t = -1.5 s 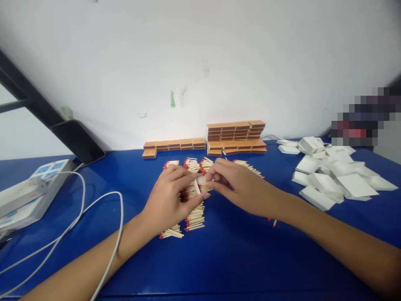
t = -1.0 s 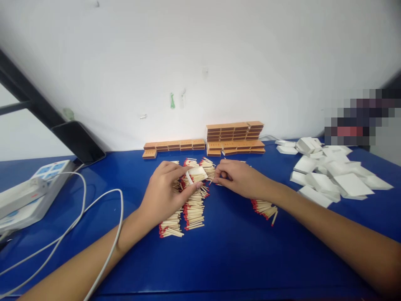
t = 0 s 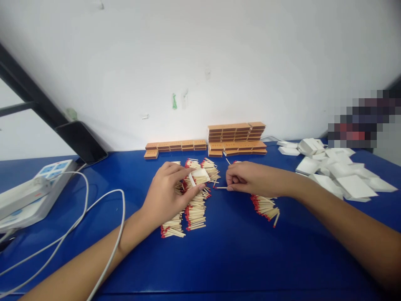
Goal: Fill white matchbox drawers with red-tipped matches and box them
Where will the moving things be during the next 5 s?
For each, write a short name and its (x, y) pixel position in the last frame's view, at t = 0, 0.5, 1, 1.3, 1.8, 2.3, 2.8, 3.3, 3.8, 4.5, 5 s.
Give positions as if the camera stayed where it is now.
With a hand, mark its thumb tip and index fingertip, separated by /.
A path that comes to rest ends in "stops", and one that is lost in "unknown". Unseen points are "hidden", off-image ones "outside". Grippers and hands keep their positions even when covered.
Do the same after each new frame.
white matchbox drawer: (200, 176) (206, 187) (207, 181) (199, 175) (200, 177) (208, 189) (200, 175) (202, 179) (205, 178) (200, 175) (199, 175)
red-tipped match: (221, 188) (206, 184) hidden hidden hidden hidden hidden hidden hidden hidden hidden
small bunch of red-tipped matches: hidden hidden hidden hidden hidden hidden (215, 181) (217, 178) (208, 175) hidden hidden
left hand: (205, 185)/(199, 172) (214, 197)/(212, 181) (210, 191)/(207, 174) (205, 182)/(199, 173) (206, 185)/(200, 174) (215, 201)/(213, 180) (205, 184)/(199, 173) (206, 188)/(201, 172) (209, 188)/(204, 173) (205, 182)/(199, 171) (205, 183)/(198, 171)
right hand: (228, 187)/(235, 189) (210, 185)/(215, 187) (216, 173)/(221, 177) (218, 184)/(222, 184) (224, 175)/(230, 179) (213, 185)/(215, 187) (223, 181)/(225, 183) (223, 175)/(229, 178) (216, 171)/(219, 175) (219, 178)/(221, 179) (218, 178)/(222, 181)

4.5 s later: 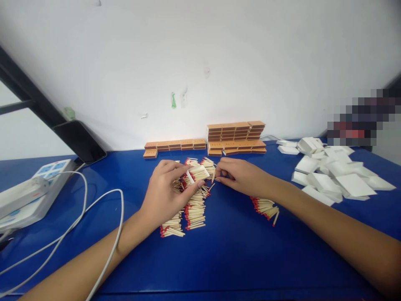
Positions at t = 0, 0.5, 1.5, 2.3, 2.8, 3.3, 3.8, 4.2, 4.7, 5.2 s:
white matchbox drawer: (199, 174) (199, 174) (200, 176) (206, 183) (198, 173) (199, 173) (199, 174) (199, 174) (199, 176) (203, 182)
small bunch of red-tipped matches: hidden hidden (215, 180) (206, 179) hidden hidden hidden hidden hidden hidden
red-tipped match: hidden hidden hidden hidden (211, 188) (216, 188) (216, 188) (216, 188) (214, 189) (216, 178)
left hand: (204, 181)/(198, 170) (204, 182)/(197, 170) (204, 184)/(198, 171) (211, 193)/(207, 177) (202, 180)/(197, 171) (203, 181)/(197, 171) (205, 183)/(197, 172) (204, 183)/(197, 172) (205, 184)/(197, 172) (207, 191)/(202, 175)
right hand: (218, 177)/(221, 179) (218, 177)/(221, 180) (222, 178)/(226, 180) (212, 177)/(213, 180) (216, 185)/(219, 187) (219, 176)/(221, 178) (220, 176)/(223, 179) (217, 179)/(224, 182) (219, 186)/(224, 189) (220, 175)/(226, 179)

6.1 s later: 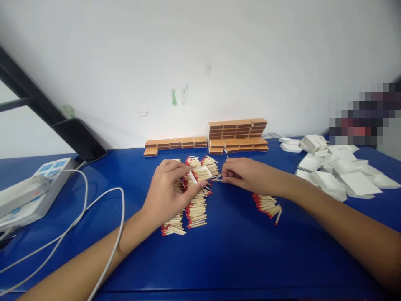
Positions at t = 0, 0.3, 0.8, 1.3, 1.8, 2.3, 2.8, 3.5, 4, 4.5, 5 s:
white matchbox drawer: (201, 174) (204, 178) (208, 187) (202, 174) (201, 175) (201, 175) (202, 175) (202, 175) (203, 175) (201, 175) (205, 178)
small bunch of red-tipped matches: (217, 179) (217, 175) (207, 181) hidden hidden hidden hidden hidden hidden hidden hidden
small bunch of red-tipped matches: hidden hidden hidden hidden (215, 178) (215, 177) (216, 177) (216, 180) (217, 179) (216, 171) (208, 174)
left hand: (207, 182)/(198, 171) (209, 189)/(202, 174) (216, 198)/(212, 179) (207, 183)/(199, 172) (207, 183)/(200, 172) (207, 183)/(199, 171) (207, 184)/(200, 172) (207, 184)/(200, 170) (207, 185)/(200, 170) (206, 184)/(199, 170) (209, 188)/(205, 172)
right hand: (223, 178)/(229, 181) (223, 170)/(229, 174) (211, 187)/(217, 190) (222, 174)/(224, 176) (221, 178)/(226, 180) (222, 177)/(224, 176) (223, 175)/(225, 177) (222, 179)/(229, 182) (225, 178)/(227, 180) (222, 168)/(227, 172) (216, 172)/(218, 176)

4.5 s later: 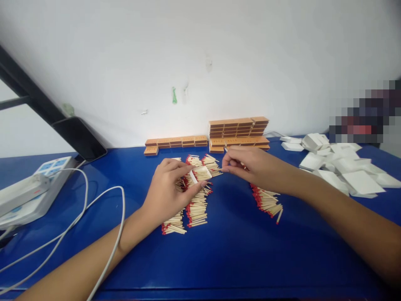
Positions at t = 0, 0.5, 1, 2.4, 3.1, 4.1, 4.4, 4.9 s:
white matchbox drawer: (201, 174) (206, 177) (201, 172) (200, 170) (200, 171) (200, 172) (202, 176) (209, 182)
small bunch of red-tipped matches: (217, 170) (208, 173) hidden hidden hidden hidden hidden hidden
small bunch of red-tipped matches: hidden hidden hidden hidden (215, 178) (218, 180) (218, 169) (209, 177)
left hand: (206, 183)/(199, 169) (210, 187)/(205, 171) (207, 180)/(199, 169) (205, 179)/(198, 168) (206, 180)/(199, 169) (206, 181)/(198, 171) (207, 184)/(199, 172) (213, 193)/(211, 175)
right hand: (223, 167)/(227, 171) (216, 171)/(219, 175) (224, 173)/(225, 177) (221, 168)/(222, 170) (224, 176)/(226, 178) (228, 178)/(230, 182) (225, 167)/(230, 171) (218, 175)/(219, 178)

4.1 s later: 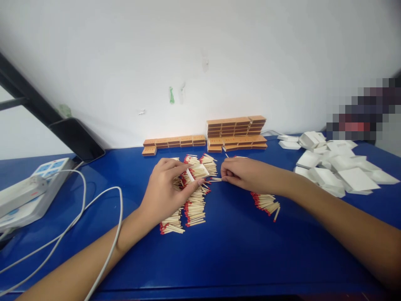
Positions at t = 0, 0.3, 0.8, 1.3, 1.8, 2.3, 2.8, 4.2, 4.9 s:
white matchbox drawer: (198, 171) (199, 175) (207, 181) (197, 169) (198, 171) (199, 172) (204, 177) (205, 178) (206, 180)
small bunch of red-tipped matches: (216, 179) (215, 168) (206, 176) hidden hidden hidden hidden hidden hidden
red-tipped match: hidden (214, 181) (214, 181) (214, 181) (213, 180) (215, 169) (206, 175) hidden hidden
left hand: (204, 180)/(196, 170) (204, 183)/(197, 172) (211, 193)/(209, 174) (202, 177)/(195, 169) (204, 179)/(196, 170) (204, 181)/(197, 170) (207, 187)/(203, 171) (209, 188)/(204, 171) (210, 190)/(207, 171)
right hand: (226, 177)/(228, 181) (223, 166)/(227, 170) (215, 174)/(216, 178) (218, 176)/(220, 178) (220, 176)/(224, 180) (221, 167)/(225, 170) (212, 175)/(214, 178) (214, 175)/(216, 178) (210, 177)/(214, 180)

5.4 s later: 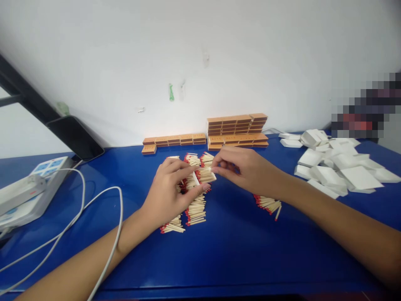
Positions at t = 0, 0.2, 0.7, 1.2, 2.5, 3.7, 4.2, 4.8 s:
white matchbox drawer: (205, 176) (197, 168) (198, 168) (197, 169) (206, 179) (206, 179) (205, 173) (199, 168)
left hand: (210, 186)/(205, 169) (203, 176)/(197, 165) (204, 176)/(197, 167) (203, 176)/(196, 167) (210, 190)/(208, 170) (212, 189)/(210, 171) (208, 182)/(206, 173) (203, 176)/(198, 166)
right hand: (214, 168)/(216, 172) (218, 167)/(219, 170) (218, 170)/(221, 173) (216, 175)/(219, 176) (212, 174)/(216, 178) (214, 177)/(206, 181) (222, 168)/(207, 168) (254, 138)/(268, 144)

